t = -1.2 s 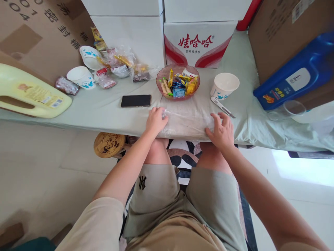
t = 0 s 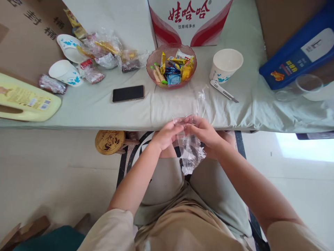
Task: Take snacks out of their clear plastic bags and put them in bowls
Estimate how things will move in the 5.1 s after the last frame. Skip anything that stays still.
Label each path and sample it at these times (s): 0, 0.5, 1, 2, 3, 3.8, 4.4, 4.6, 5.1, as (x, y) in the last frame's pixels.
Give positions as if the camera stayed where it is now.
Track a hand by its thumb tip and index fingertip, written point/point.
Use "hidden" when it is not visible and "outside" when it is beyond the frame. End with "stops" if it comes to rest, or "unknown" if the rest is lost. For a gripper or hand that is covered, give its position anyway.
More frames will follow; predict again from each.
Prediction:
empty clear plastic bag: (191, 139) (186, 137) (199, 140) (199, 151) (188, 151) (200, 145) (187, 135) (189, 138) (184, 143)
left hand: (182, 121)/(185, 119) (178, 138)/(180, 135) (184, 152)/(177, 132) (188, 157)/(186, 160) (180, 144)/(177, 148) (187, 138)/(185, 139) (170, 138)/(168, 136) (185, 144)/(183, 135) (181, 140)/(176, 138)
right hand: (184, 127)/(184, 126) (195, 143)/(193, 139) (207, 151)/(218, 133) (207, 166)/(201, 167) (195, 141)/(193, 140) (210, 141)/(205, 141) (195, 141)/(196, 137) (193, 142)/(193, 141) (193, 139)/(192, 133)

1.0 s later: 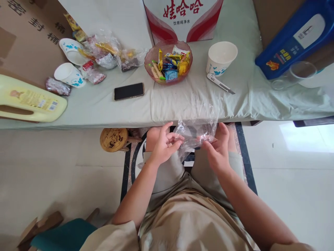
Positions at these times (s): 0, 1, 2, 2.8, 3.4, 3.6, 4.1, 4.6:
empty clear plastic bag: (196, 130) (196, 140) (187, 141) (197, 135) (185, 127) (187, 130) (183, 134) (182, 139)
left hand: (182, 141)/(175, 124) (185, 146)/(184, 148) (178, 135)/(176, 139) (185, 129)/(183, 130) (169, 130)/(167, 129) (184, 135)/(182, 127) (180, 132)/(175, 130) (183, 139)/(178, 132)
right hand: (203, 139)/(214, 123) (203, 153)/(199, 155) (192, 131)/(191, 131) (206, 131)/(202, 132) (193, 132)/(194, 129) (191, 133)/(191, 133) (191, 130)/(190, 126) (185, 136)/(184, 132)

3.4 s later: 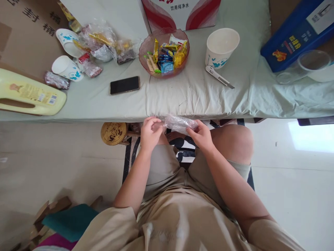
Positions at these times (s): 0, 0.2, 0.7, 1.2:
empty clear plastic bag: (178, 124) (180, 127) (175, 131) (175, 135)
left hand: (162, 127)/(161, 125) (176, 132)/(175, 124) (172, 128)/(168, 127) (175, 136)/(172, 128)
right hand: (186, 130)/(188, 126) (183, 130)/(184, 130) (183, 127)/(184, 122) (178, 133)/(178, 129)

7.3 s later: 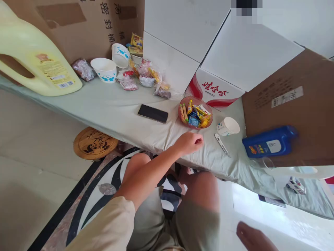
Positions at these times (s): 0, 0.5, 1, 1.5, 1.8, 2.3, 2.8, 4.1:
clear plastic bag for brown snacks: (163, 93) (163, 93) (157, 93) (204, 141) (205, 147) (212, 149) (207, 150) (209, 145)
dark brown snack packets: (163, 93) (163, 93) (159, 94) (202, 143) (205, 148) (210, 143) (205, 145) (208, 144)
left hand: (201, 143)/(200, 148) (201, 142)/(198, 146) (197, 138)/(192, 142) (194, 131)/(196, 137) (205, 146)/(205, 140) (206, 136)/(205, 134) (208, 146)/(208, 142) (208, 145)/(208, 139)
right hand: (232, 215)/(240, 231) (173, 102)/(171, 100) (160, 101)/(160, 92) (197, 150)/(203, 148) (201, 153)/(202, 144) (220, 147)/(214, 145) (208, 153)/(211, 150) (221, 150)/(220, 149)

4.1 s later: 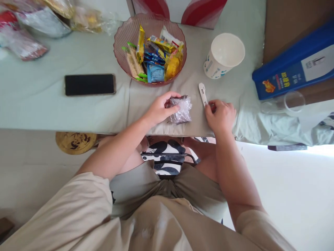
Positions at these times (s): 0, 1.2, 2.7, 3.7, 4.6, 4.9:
clear plastic bag for brown snacks: (180, 109) (181, 114) (178, 121) (179, 118) (182, 114) (185, 108)
dark brown snack packets: (180, 109) (179, 111) (176, 119) (177, 117) (182, 113) (182, 107)
white utility knife: (205, 100) (211, 106) (227, 93) (211, 101) stops
left hand: (180, 109)/(181, 99) (181, 111)/(183, 102) (183, 114)/(182, 112) (182, 109)/(181, 107) (179, 101)/(179, 103) (173, 96)/(174, 97)
right hand: (208, 107)/(207, 105) (200, 113)/(197, 110) (217, 100)/(215, 98) (192, 114)/(189, 115) (187, 118)/(192, 102) (194, 117)/(196, 105)

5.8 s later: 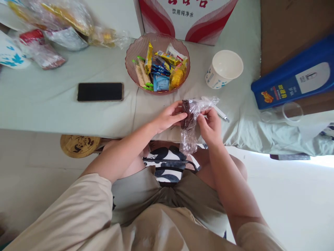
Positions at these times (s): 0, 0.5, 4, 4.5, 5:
clear plastic bag for brown snacks: (193, 122) (188, 127) (188, 119) (177, 115) (169, 106)
dark brown snack packets: (188, 114) (183, 113) (175, 115) (177, 112) (193, 100)
left hand: (190, 115)/(189, 107) (186, 109)/(185, 106) (185, 105)/(185, 109) (173, 99)/(181, 105) (160, 93)/(166, 102)
right hand: (196, 114)/(199, 116) (199, 114)/(200, 116) (213, 100)/(208, 107) (179, 113)/(184, 108) (191, 95)/(191, 91)

